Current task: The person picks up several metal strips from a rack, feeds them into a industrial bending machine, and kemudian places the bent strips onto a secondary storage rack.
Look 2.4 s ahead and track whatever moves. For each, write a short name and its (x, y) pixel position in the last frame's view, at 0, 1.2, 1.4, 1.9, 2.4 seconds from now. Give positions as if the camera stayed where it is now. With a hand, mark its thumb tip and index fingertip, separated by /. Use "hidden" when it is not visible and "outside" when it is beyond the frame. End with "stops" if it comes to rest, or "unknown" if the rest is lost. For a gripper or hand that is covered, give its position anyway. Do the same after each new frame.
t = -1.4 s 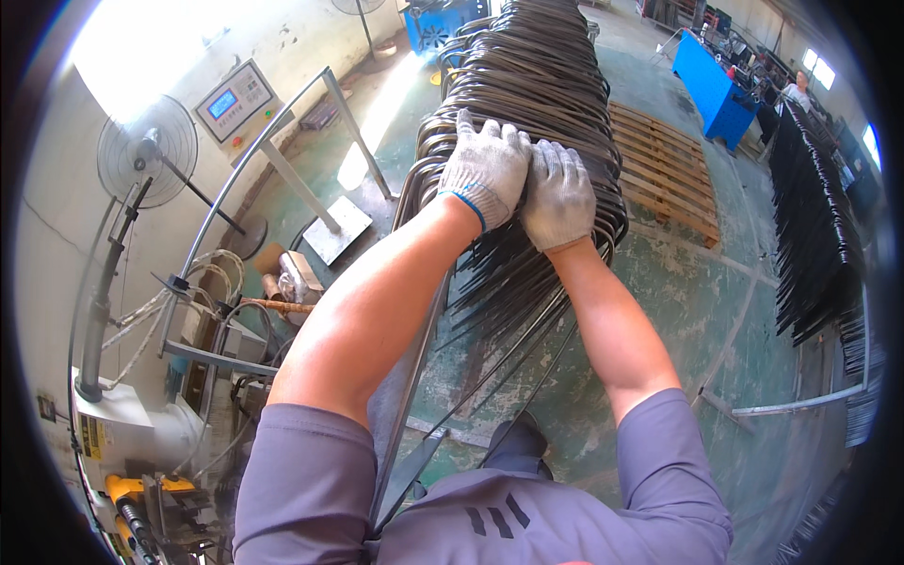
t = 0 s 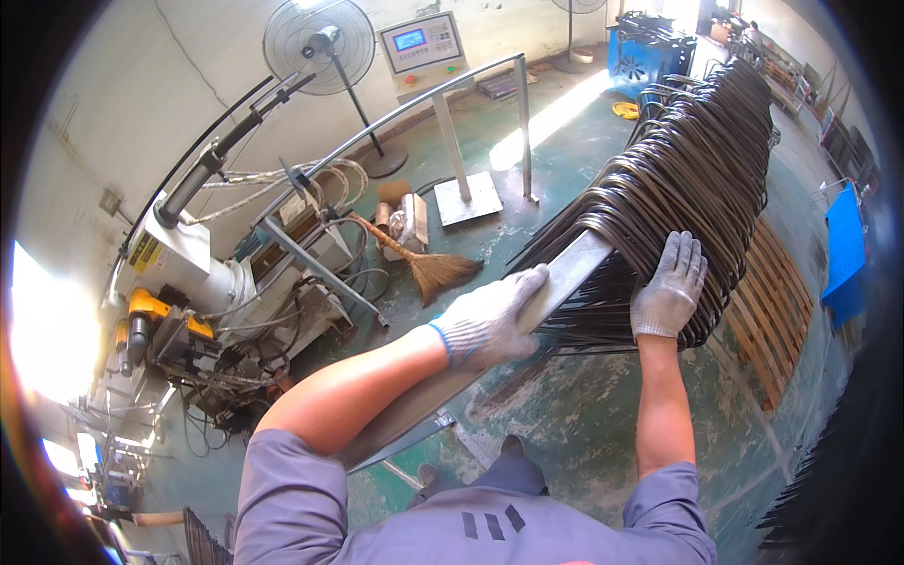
left hand: (536, 340)/(539, 269) (270, 537)/(275, 534) (246, 530)/(252, 529) (246, 555)/(251, 555) outside
right hand: (661, 269)/(678, 232) (376, 459)/(384, 452) (312, 431)/(318, 426) (211, 524)/(204, 515) (210, 539)/(200, 528)

